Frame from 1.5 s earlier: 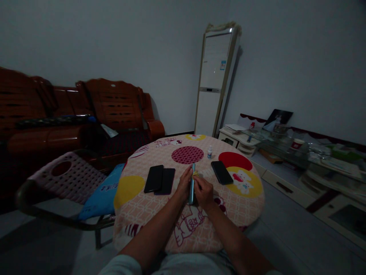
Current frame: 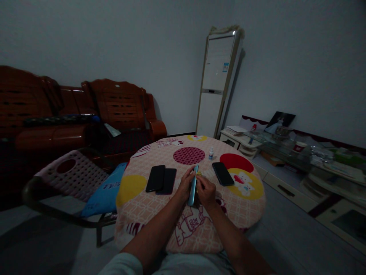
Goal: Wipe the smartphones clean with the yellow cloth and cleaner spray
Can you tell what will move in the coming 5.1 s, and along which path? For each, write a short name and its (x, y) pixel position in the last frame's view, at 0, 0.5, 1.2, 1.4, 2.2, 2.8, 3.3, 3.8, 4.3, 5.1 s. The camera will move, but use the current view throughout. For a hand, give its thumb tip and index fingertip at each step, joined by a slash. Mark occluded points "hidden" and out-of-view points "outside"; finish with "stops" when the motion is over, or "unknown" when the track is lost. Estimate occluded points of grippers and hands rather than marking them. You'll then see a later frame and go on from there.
smartphone with light blue edges: (194, 186) (184, 180) (179, 178) stops
yellow cloth: (199, 175) (194, 183) (189, 185) (187, 186) (187, 185) (187, 185) (187, 184) (191, 183) stops
left hand: (196, 173)/(195, 167) (179, 166)/(187, 173) (172, 171)/(185, 168) (172, 171)/(185, 169) (173, 171)/(185, 169) (172, 171)/(184, 169) (173, 171)/(184, 169) (172, 172)/(184, 169) stops
right hand: (198, 181)/(194, 178) (196, 185)/(190, 182) (189, 190)/(185, 189) (186, 191)/(183, 190) (186, 192)/(181, 190) (186, 192)/(182, 191) (185, 191)/(181, 189) (192, 189)/(188, 188) stops

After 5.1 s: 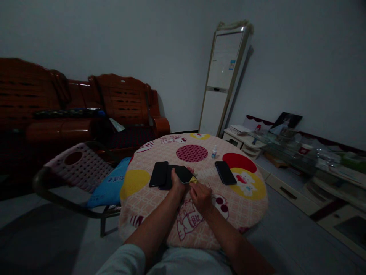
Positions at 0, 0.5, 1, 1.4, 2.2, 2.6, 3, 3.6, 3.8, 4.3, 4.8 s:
smartphone with light blue edges: (184, 174) (183, 175) (183, 174) (184, 175) (188, 175) (189, 175) (193, 173) (221, 166) (223, 168) stops
yellow cloth: (193, 180) (193, 180) (194, 179) (198, 181) (200, 194) (200, 191) (201, 189) stops
left hand: (175, 168)/(184, 167) (175, 169)/(185, 167) (175, 169)/(184, 167) (175, 169)/(185, 166) (180, 167)/(188, 166) (179, 167)/(190, 166) (183, 164)/(194, 164) (192, 166)/(197, 164) stops
right hand: (192, 187)/(189, 185) (194, 186)/(189, 185) (194, 185)/(190, 184) (200, 181)/(196, 181) (202, 184)/(200, 189) (204, 180)/(202, 182) (190, 184)/(198, 170) (219, 174)/(226, 165) (221, 174)/(228, 166) stops

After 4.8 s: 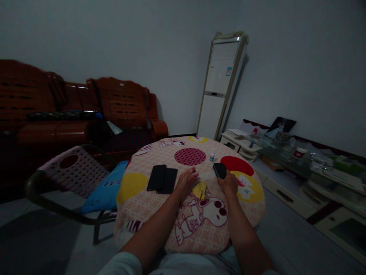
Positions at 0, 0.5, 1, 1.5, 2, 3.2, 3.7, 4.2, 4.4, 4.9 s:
yellow cloth: (200, 191) (200, 191) (198, 189) (201, 182) (202, 176) (206, 174) (205, 180) (206, 178) (210, 177) (200, 180)
black smartphone: (157, 177) (157, 177) (158, 176) (170, 174) (195, 176) (200, 191) (198, 183) (199, 183) (199, 186) (198, 184)
left hand: (192, 170)/(195, 169) (181, 171)/(179, 162) (162, 174)/(150, 169) (170, 169)/(169, 167) (190, 169)/(199, 172) (198, 173)/(208, 179) (192, 170)/(201, 175) (192, 170)/(202, 174) (197, 174)/(207, 179) (195, 175)/(201, 179)
right hand: (219, 178)/(227, 171) (210, 178)/(211, 176) (198, 189)/(199, 186) (203, 183)/(200, 176) (206, 180)/(202, 172) (207, 176)/(205, 170) (206, 180)/(203, 179) (206, 180)/(203, 175) (211, 177)/(208, 174) (201, 184)/(197, 179)

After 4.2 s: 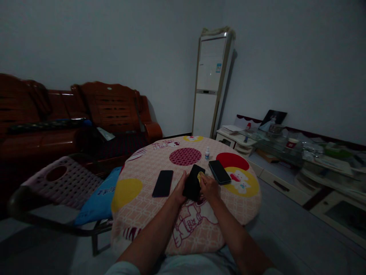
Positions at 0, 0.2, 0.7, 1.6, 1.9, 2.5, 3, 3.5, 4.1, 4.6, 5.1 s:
yellow cloth: (201, 177) (205, 176) (195, 180) (184, 187) (190, 183) (190, 183) (200, 178) (202, 175) (196, 179) (183, 188) (202, 175)
black smartphone: (194, 183) (195, 186) (193, 183) (189, 176) (183, 175) (182, 175) (191, 182) (193, 187) (193, 190) (191, 178) (192, 188)
left hand: (187, 171)/(197, 173) (192, 174)/(203, 178) (191, 175)/(197, 178) (184, 170)/(194, 173) (177, 170)/(187, 170) (176, 170)/(187, 169) (188, 173)/(196, 177) (194, 176)/(200, 180) (191, 173)/(200, 180) (181, 168)/(194, 172) (191, 173)/(201, 180)
right hand: (202, 179)/(199, 175) (207, 176)/(204, 173) (197, 183)/(193, 179) (185, 193)/(181, 188) (191, 189)/(188, 187) (191, 187)/(188, 184) (202, 179)/(198, 174) (204, 176)/(200, 171) (197, 178)/(193, 174) (185, 196)/(180, 191) (204, 177)/(200, 171)

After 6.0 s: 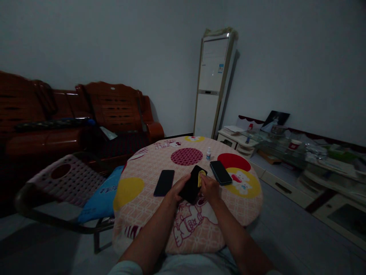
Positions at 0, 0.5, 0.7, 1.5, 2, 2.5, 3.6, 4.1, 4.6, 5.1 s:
yellow cloth: (201, 177) (203, 174) (202, 175) (197, 178) (183, 188) (191, 185) (196, 179) (198, 174) (200, 172) (203, 175)
black smartphone: (193, 184) (193, 194) (193, 190) (193, 191) (191, 178) (186, 177) (191, 185) (193, 191) (194, 193) (194, 190)
left hand: (192, 174)/(197, 177) (198, 180)/(202, 184) (196, 178)/(201, 180) (191, 172)/(201, 180) (178, 168)/(194, 171) (181, 170)/(191, 173) (194, 176)/(197, 182) (194, 176)/(199, 183) (197, 178)/(202, 185) (196, 177)/(201, 180)
right hand: (203, 180)/(199, 174) (204, 176)/(201, 170) (204, 176)/(202, 171) (198, 180)/(194, 176) (183, 197)/(179, 190) (193, 189)/(188, 183) (198, 181)/(193, 175) (198, 179)/(194, 173) (199, 178)/(195, 172) (204, 175)/(201, 171)

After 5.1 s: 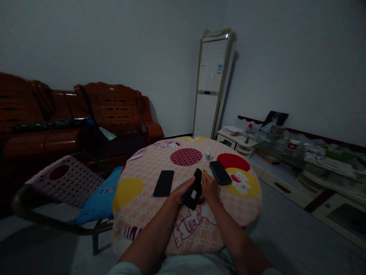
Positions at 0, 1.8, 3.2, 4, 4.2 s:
yellow cloth: (203, 176) (200, 179) (194, 180) (192, 177) (190, 180)
black smartphone: (193, 190) (191, 189) (190, 185) (193, 183) (192, 180)
left hand: (196, 178)/(200, 180) (190, 173)/(200, 184) (187, 172)/(195, 180) (185, 171)/(196, 180) (182, 171)/(194, 180)
right hand: (204, 176)/(201, 171) (200, 178)/(198, 177) (194, 185)/(190, 184) (192, 181)/(188, 180) (189, 185)/(186, 184)

